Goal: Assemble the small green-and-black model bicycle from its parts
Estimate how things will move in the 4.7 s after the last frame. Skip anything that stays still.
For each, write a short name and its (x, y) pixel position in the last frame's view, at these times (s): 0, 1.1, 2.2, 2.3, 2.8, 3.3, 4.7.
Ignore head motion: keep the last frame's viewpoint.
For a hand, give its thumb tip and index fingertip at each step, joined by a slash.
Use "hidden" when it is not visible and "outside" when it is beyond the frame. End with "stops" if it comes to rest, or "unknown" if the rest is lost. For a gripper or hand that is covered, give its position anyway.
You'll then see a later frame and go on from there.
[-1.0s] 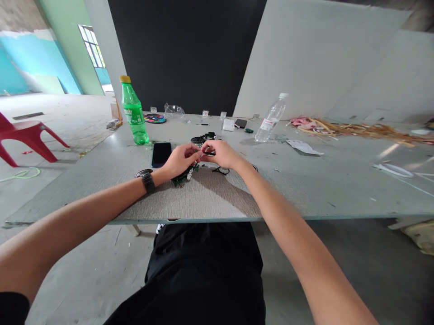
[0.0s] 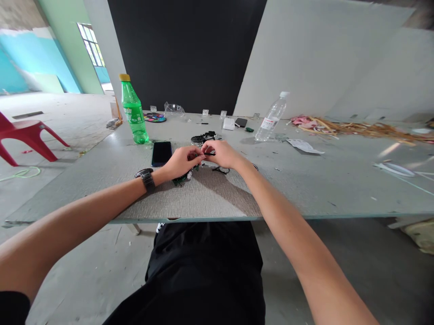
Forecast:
left hand: (204, 157)/(203, 160) (204, 161)/(205, 162) (205, 167)/(206, 166) (205, 167)/(207, 166) (206, 167)/(206, 166) (206, 159)/(206, 159) (203, 159)/(204, 159)

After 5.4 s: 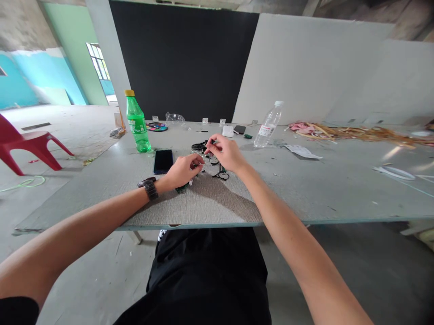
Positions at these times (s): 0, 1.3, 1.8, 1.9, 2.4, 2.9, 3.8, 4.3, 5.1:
small black screwdriver: (212, 144) (210, 154) (210, 163) (213, 161) (212, 163) (213, 155) (212, 155) (213, 153) (207, 157)
left hand: (201, 167)/(203, 165) (201, 166)/(203, 165) (202, 166)/(203, 165) (202, 166)/(203, 165) (202, 167)/(203, 152) (202, 166)/(201, 155) (202, 163)/(202, 167) (200, 160)/(200, 162) (199, 166)/(198, 174)
right hand: (206, 145)/(207, 147) (211, 155)/(204, 153) (207, 167)/(208, 169) (211, 164)/(211, 165) (210, 169)/(207, 166) (201, 155)/(205, 158) (202, 155)/(198, 158) (205, 153)/(206, 157) (193, 161)/(195, 160)

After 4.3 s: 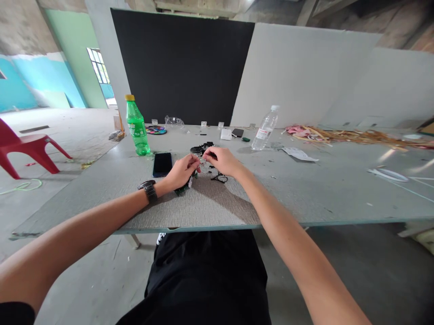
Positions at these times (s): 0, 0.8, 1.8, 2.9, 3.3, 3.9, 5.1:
left hand: (199, 163)/(199, 165) (198, 169)/(197, 176) (197, 161)/(200, 158) (197, 159)/(201, 158) (200, 163)/(204, 161) stops
right hand: (204, 155)/(205, 160) (192, 163)/(193, 163) (205, 152)/(204, 155) (208, 149)/(204, 152) (207, 154)/(205, 158) (203, 156)/(204, 156) (202, 157)/(205, 159)

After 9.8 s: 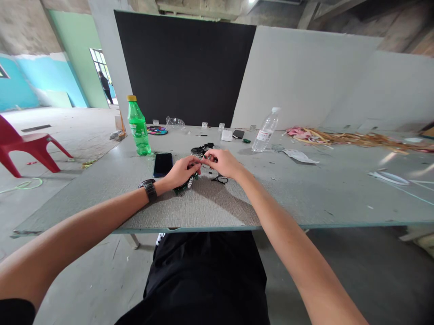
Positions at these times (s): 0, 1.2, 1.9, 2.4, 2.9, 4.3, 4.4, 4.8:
left hand: (200, 165)/(203, 164) (200, 166)/(202, 166) (202, 168)/(203, 167) (202, 169)/(202, 169) (203, 172)/(202, 170) stops

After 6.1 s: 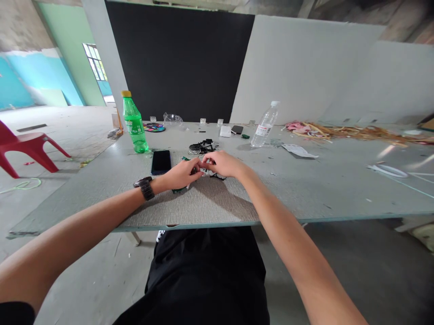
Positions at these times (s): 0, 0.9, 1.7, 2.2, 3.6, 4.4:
small black screwdriver: (210, 162) (211, 148) (213, 152) (213, 152) (208, 154) (208, 153)
left hand: (202, 173)/(202, 171) (201, 166)/(203, 163) (200, 167)/(203, 164) (201, 167)/(203, 165) (197, 164)/(199, 159) (197, 161)/(201, 157)
right hand: (202, 165)/(203, 167) (209, 147)/(205, 148) (208, 151)/(203, 151) (207, 152)/(203, 152) (197, 157)/(214, 157) (203, 158)/(215, 156)

